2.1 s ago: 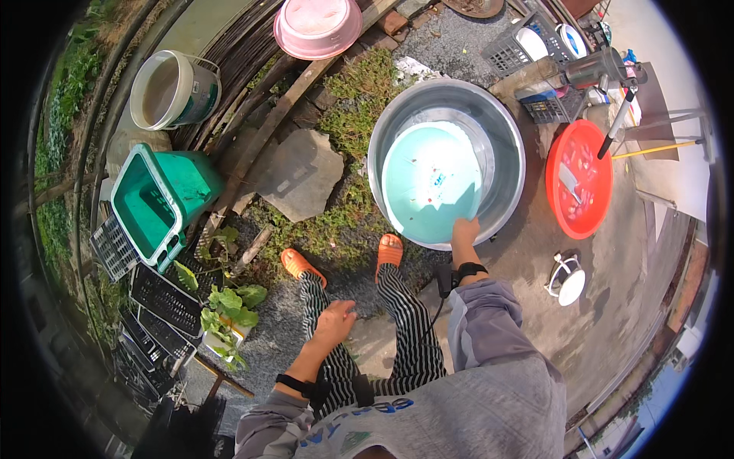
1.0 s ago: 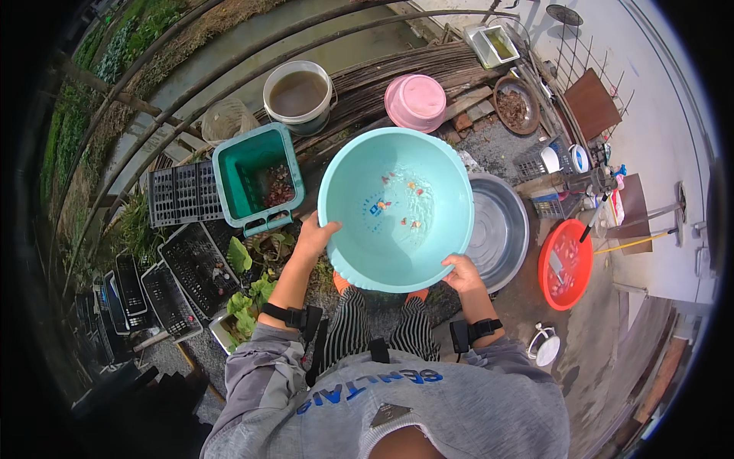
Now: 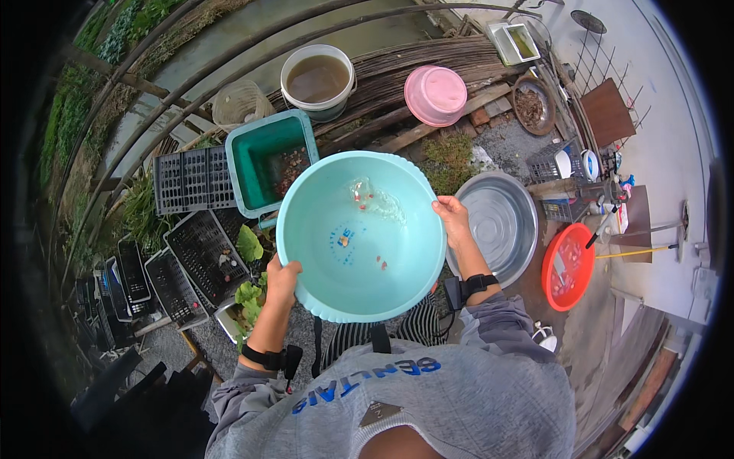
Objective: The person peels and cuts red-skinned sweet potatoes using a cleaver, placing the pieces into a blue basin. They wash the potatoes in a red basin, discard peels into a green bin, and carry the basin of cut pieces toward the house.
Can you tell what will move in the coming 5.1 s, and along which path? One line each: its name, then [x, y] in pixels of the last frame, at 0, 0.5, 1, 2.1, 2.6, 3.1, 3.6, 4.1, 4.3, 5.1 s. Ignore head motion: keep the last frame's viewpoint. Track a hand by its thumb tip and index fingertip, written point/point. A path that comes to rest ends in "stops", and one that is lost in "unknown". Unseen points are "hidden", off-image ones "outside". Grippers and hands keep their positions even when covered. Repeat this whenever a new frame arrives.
light blue plastic basin: [361, 235] [356, 242] [378, 245] [354, 220] [366, 220] [388, 250] [402, 213] [400, 208] [405, 250] [494, 360]
left hand: [297, 265]/[296, 250] [299, 272]/[299, 256] [320, 272]/[319, 256] [304, 254]/[301, 238] [313, 246]/[309, 234] [335, 265]/[329, 258] [340, 227]/[338, 221] [330, 232]/[319, 213] [341, 247]/[342, 238] [461, 341]/[467, 325]
right hand: [434, 201]/[435, 199] [403, 207]/[409, 207] [344, 219]/[341, 207] [420, 249]/[434, 222] [435, 243]/[445, 220] [446, 255]/[452, 237] [462, 174]/[462, 167] [475, 230]/[488, 209] [462, 244]/[473, 232] [497, 385]/[498, 383]

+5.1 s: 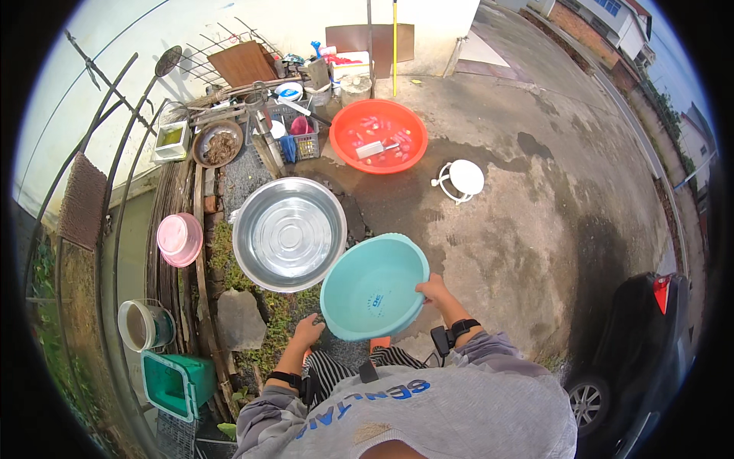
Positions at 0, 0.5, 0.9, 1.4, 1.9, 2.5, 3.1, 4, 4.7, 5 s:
light blue plastic basin: [375, 287] [475, 269] [464, 208] [465, 142] [461, 113] [434, 100] [422, 108] stops
left hand: [321, 325]/[313, 311] [387, 306]/[385, 298] [411, 260]/[412, 264] [447, 191]/[446, 197] [464, 154]/[460, 165] [478, 130]/[482, 134] [391, 127]/[390, 128] [387, 153]/[386, 154] [387, 170]/[384, 174] [391, 164]/[393, 166]
right hand: [416, 287]/[421, 282] [498, 281]/[501, 283] [495, 224]/[496, 228] [491, 150]/[493, 153] [486, 118]/[487, 120] [455, 102]/[454, 104] [440, 118]/[439, 118] [429, 105]/[429, 106] [462, 150]/[462, 152] [472, 161]/[473, 164]

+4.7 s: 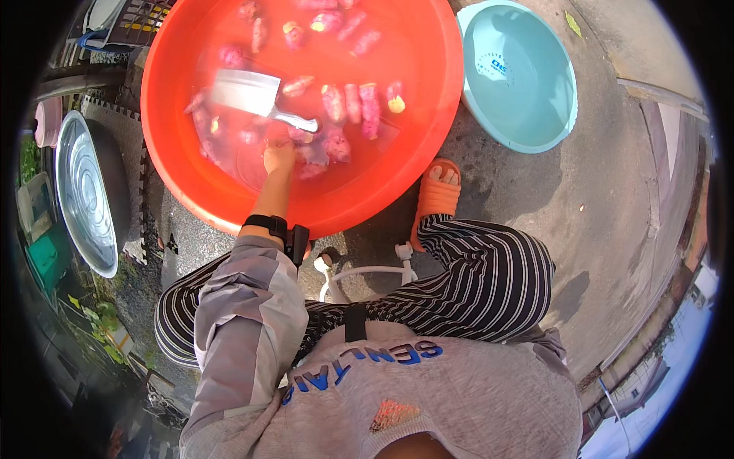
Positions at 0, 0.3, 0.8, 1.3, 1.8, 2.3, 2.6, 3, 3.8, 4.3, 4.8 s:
steel cleaver: [252, 94] [252, 94] [252, 94] [246, 100] [243, 98] outside [554, 79] [513, 85] [489, 78] [491, 62] [491, 62]
left hand: [288, 140]/[283, 141] [292, 143]/[300, 147] [318, 131]/[317, 124] [316, 101]/[315, 96] [291, 85]/[290, 85] [404, 76]/[385, 34] [476, 111]/[481, 86] [426, 77]/[428, 59] [312, 118]/[310, 111] [297, 130]/[261, 137] [374, 137]/[351, 140]
right hand: [477, 244]/[477, 240] [465, 273]/[465, 272] [494, 227]/[487, 223] [491, 81]/[474, 69] [494, 94]/[480, 88] [410, 56]/[390, 59] [479, 86]/[466, 85] [470, 96]/[466, 102] [459, 99]/[469, 96] [364, 74]/[378, 43] [369, 124]/[367, 96]

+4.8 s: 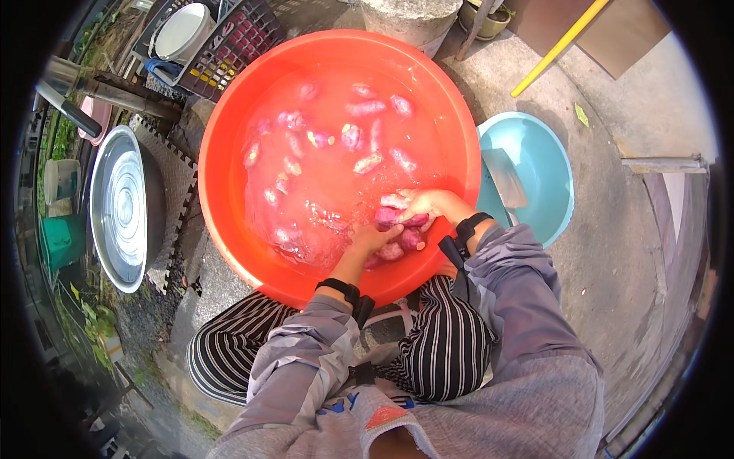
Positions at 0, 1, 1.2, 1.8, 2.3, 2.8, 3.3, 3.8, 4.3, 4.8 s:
steel cleaver: [505, 180] [520, 162] [524, 150] [497, 117] [481, 169] [524, 113] [465, 162] [507, 106] [516, 160] [519, 183]
plump red sweet potato: [390, 220] [416, 200] [453, 182] [520, 125] [535, 137] [529, 130] [520, 128] [626, 163] [513, 170] [516, 199]
left hand: [400, 230]/[379, 230] [390, 184]/[398, 177] [421, 176]/[419, 162] [461, 129]/[455, 113] [457, 140]/[462, 131] [441, 123]/[455, 116] [449, 140]/[443, 127] [498, 181]/[497, 148] [448, 148]/[469, 158] [464, 184]/[486, 192]
right hand: [399, 221]/[398, 194] [515, 204]/[519, 200] [517, 204]/[520, 194] [515, 164]/[515, 150] [504, 185]/[505, 171] [518, 163]/[517, 156] [503, 188]/[502, 166] [519, 153]/[518, 141] [516, 195]/[518, 184] [506, 211]/[506, 205]

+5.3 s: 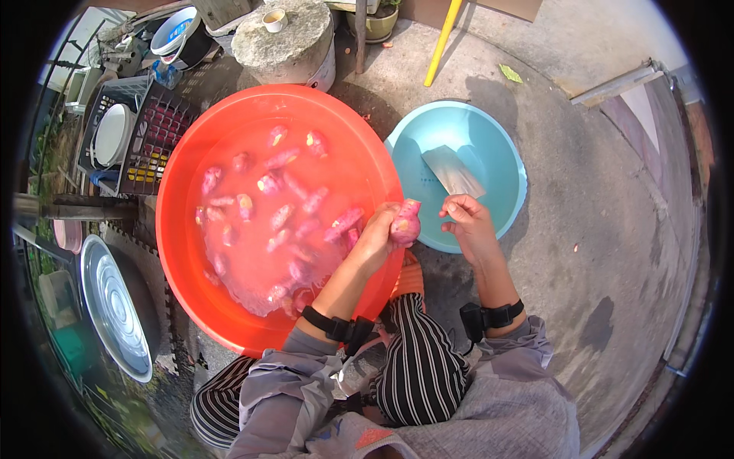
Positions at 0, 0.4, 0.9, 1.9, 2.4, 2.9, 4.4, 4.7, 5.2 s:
plump red sweet potato: [405, 225] [439, 206] [425, 217] stops
bunch of red sweet potatoes: hidden hidden hidden [337, 244] [457, 191] [419, 148] stops
bunch of red sweet potatoes: hidden hidden hidden hidden hidden hidden [326, 249] [318, 243] [415, 188]
left hand: [400, 208]/[414, 204] [356, 212]/[354, 203] [303, 235]/[299, 231] [306, 240]/[333, 228] [439, 200]/[426, 175] [293, 244]/[286, 233] [319, 251]/[320, 256] [314, 244]/[313, 235] [405, 205]/[393, 176]
right hand: [446, 209]/[440, 207] [435, 202]/[442, 188] [381, 214]/[375, 204] [330, 240]/[332, 234] [470, 184]/[452, 183] [394, 201]/[397, 173] [314, 247]/[317, 241] [313, 246]/[315, 238] [410, 203]/[405, 175]

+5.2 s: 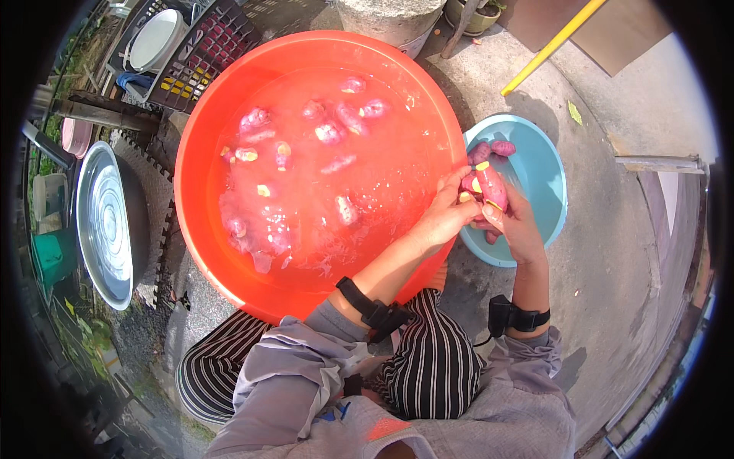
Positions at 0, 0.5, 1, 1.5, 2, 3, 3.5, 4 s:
round red sweet potato: hidden hidden [366, 236] [428, 202] hidden hidden hidden hidden
bunch of red sweet potatoes: hidden hidden hidden hidden hidden [353, 209] [357, 255] [354, 249]
left hand: [472, 207]/[462, 172] [372, 208]/[374, 187] [317, 245]/[315, 244] [399, 202]/[401, 190] [304, 161]/[292, 152] [343, 193]/[321, 171] [335, 240]/[345, 247] [331, 224]/[345, 231]
right hand: [483, 207]/[480, 178] [427, 205]/[431, 172] [366, 244]/[356, 231] [426, 196]/[425, 183] [399, 161]/[401, 125] [358, 209]/[359, 177] [355, 253]/[352, 247] [354, 241]/[350, 236]

